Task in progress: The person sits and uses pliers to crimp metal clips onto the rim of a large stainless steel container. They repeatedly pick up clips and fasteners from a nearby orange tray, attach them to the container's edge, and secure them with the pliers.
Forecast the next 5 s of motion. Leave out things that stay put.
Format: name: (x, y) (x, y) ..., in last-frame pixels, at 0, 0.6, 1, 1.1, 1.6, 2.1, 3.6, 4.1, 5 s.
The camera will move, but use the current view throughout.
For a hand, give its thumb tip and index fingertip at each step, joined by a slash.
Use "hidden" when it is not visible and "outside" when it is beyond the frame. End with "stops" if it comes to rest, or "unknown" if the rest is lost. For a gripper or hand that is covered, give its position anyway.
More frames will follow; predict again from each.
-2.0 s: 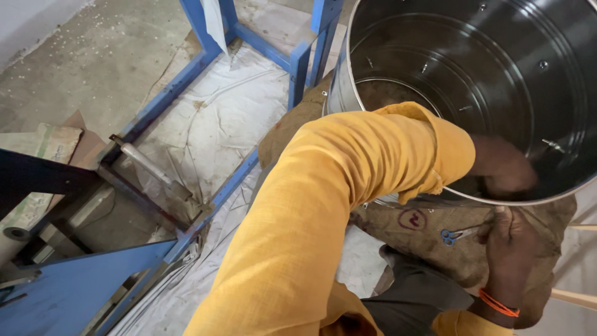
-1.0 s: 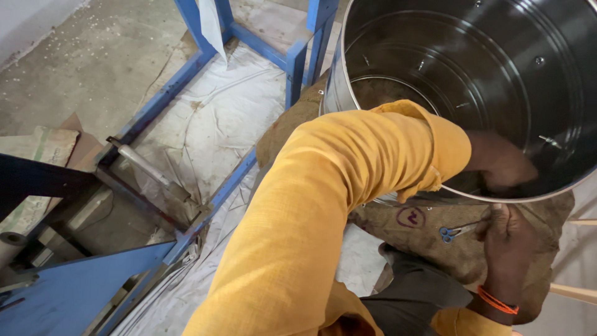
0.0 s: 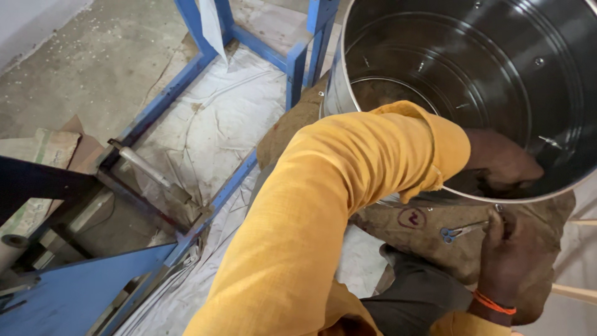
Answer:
metal eye bolt fastener: (499, 207) (498, 207) (496, 209) (494, 207) (494, 200) (492, 200) (492, 200) (492, 196) (530, 173)
left hand: (507, 188)/(519, 189) (507, 183)/(517, 185) (505, 186)/(517, 188) (507, 186)/(519, 187) (499, 180)/(515, 181) (501, 178)/(517, 179) (512, 183)/(519, 181) (519, 165)/(528, 165) (444, 190)/(416, 164)
right hand: (489, 211)/(499, 222) (489, 213)/(507, 221) (496, 216)/(506, 216) (494, 215)/(504, 216) (496, 198)/(480, 213) (496, 195)/(483, 206) (493, 199)/(479, 207) (497, 196)/(478, 204) (417, 218)/(452, 202)

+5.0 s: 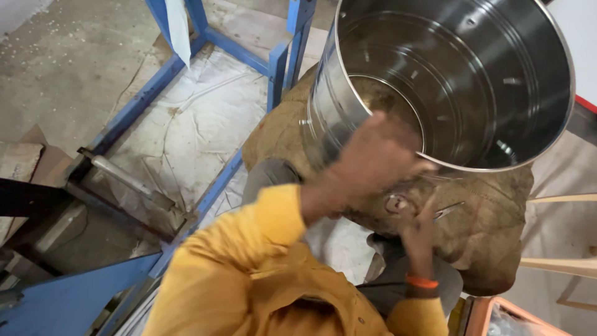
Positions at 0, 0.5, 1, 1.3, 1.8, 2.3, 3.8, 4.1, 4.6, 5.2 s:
large stainless steel drum: (437, 82) (434, 91) (420, 83) (439, 104) (435, 112) (442, 108) (443, 83) stops
metal eye bolt fastener: hidden hidden hidden hidden hidden hidden (473, 284) (420, 233) (417, 227) (378, 231)
left hand: (427, 174)/(398, 152) (423, 150)/(407, 124) (430, 155)/(401, 128) (414, 150)/(395, 124) (420, 141)/(399, 118) (422, 142)/(395, 115) (436, 222)/(453, 207) (410, 233)/(413, 231) (387, 216)/(381, 214) (376, 234)/(370, 232)
right hand: (404, 205)/(436, 185) (503, 241)/(504, 239) (487, 238)/(498, 231) (517, 282)/(527, 279) outside outside (480, 303)/(484, 297) (430, 242)/(423, 243) (417, 230)/(408, 224) (384, 239)/(383, 233)

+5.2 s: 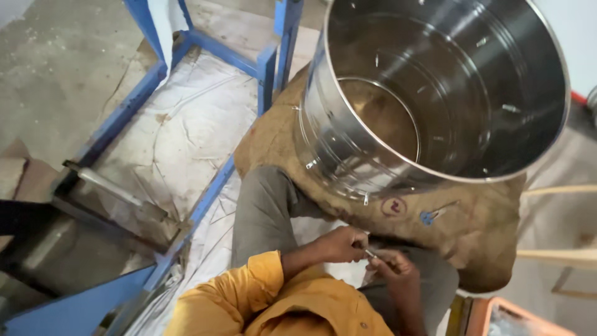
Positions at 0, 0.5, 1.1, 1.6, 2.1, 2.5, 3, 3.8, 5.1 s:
metal eye bolt fastener: (369, 253) (365, 250) (371, 254) (384, 251) (389, 254) (373, 232) (374, 239) (380, 243) (401, 240)
left hand: (366, 256)/(361, 254) (355, 249)/(356, 253) (364, 251)/(362, 248) (382, 252)/(379, 248) (385, 254)/(386, 249) (369, 229)/(372, 228) (373, 232)/(369, 235) (376, 237)/(374, 240) (401, 237)/(402, 237)
right hand: (377, 260)/(374, 254) (372, 259)/(372, 253) (374, 261)/(377, 253) (388, 260)/(392, 245) (436, 275)/(425, 268) outside outside outside (406, 252)/(404, 244)

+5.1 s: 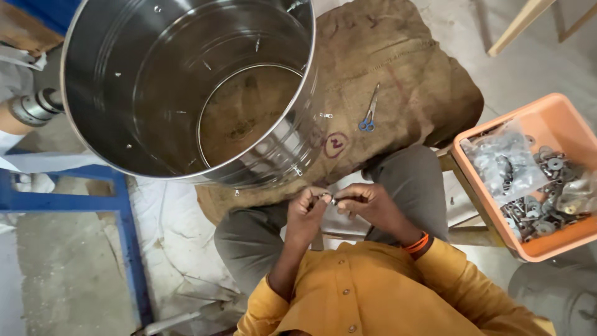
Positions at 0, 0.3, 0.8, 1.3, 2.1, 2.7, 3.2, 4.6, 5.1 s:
metal eye bolt fastener: (331, 199) (335, 182) (326, 75) (322, 75) (314, 73) (304, 80) (316, 80) (325, 78) (325, 80)
left hand: (328, 198)/(329, 197) (323, 186)/(324, 189) (309, 233)/(314, 224) (300, 228)/(308, 218) (298, 222)/(308, 209) (277, 78)/(279, 71) (297, 82)/(295, 76) (311, 77)/(314, 72) (313, 70)/(315, 65)
right hand: (343, 202)/(337, 198) (348, 178)/(342, 173) (335, 79)/(334, 75) (331, 79)/(331, 70) (322, 77)/(320, 68) (311, 81)/(308, 71) (320, 82)/(319, 72) (324, 77)/(332, 84) (326, 83)/(331, 77)

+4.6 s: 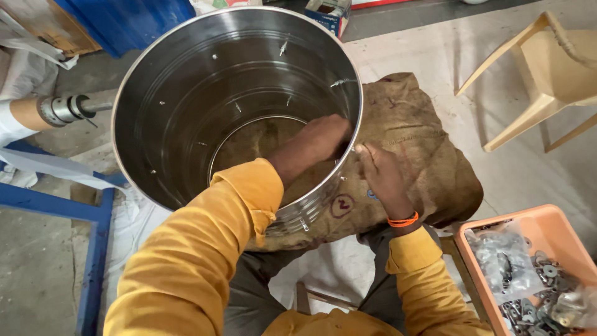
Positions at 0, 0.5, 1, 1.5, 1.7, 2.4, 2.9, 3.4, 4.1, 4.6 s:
left hand: (343, 146)/(346, 142) (346, 140)/(348, 136) (350, 140)/(346, 133) (348, 136)/(347, 131) (344, 135)/(344, 133) (345, 135)/(343, 130) (346, 133)/(350, 130) (347, 134)/(348, 134) stops

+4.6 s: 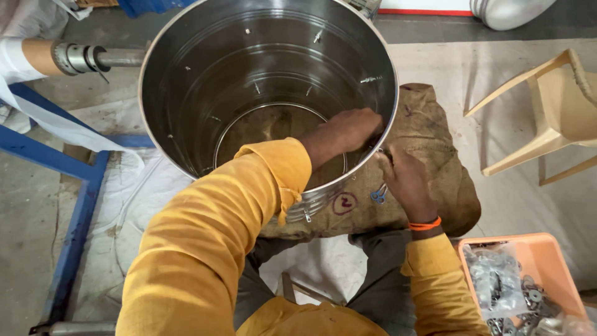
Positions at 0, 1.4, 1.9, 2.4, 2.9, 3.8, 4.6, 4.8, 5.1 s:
left hand: (373, 134)/(374, 133) (359, 141)/(363, 136) (367, 135)/(370, 133) (367, 132)/(368, 129) (369, 130)/(370, 127) (367, 130)/(371, 126) (364, 131)/(369, 124) (366, 129)/(371, 121) (364, 124)/(370, 119)
right hand: (376, 155)/(381, 152) (375, 149)/(369, 154) (375, 148)/(369, 152) (375, 148)/(369, 153) (375, 149)/(370, 154) (376, 150)/(374, 162) (382, 153)/(387, 148) (384, 145)/(384, 156) (384, 155)/(392, 144)

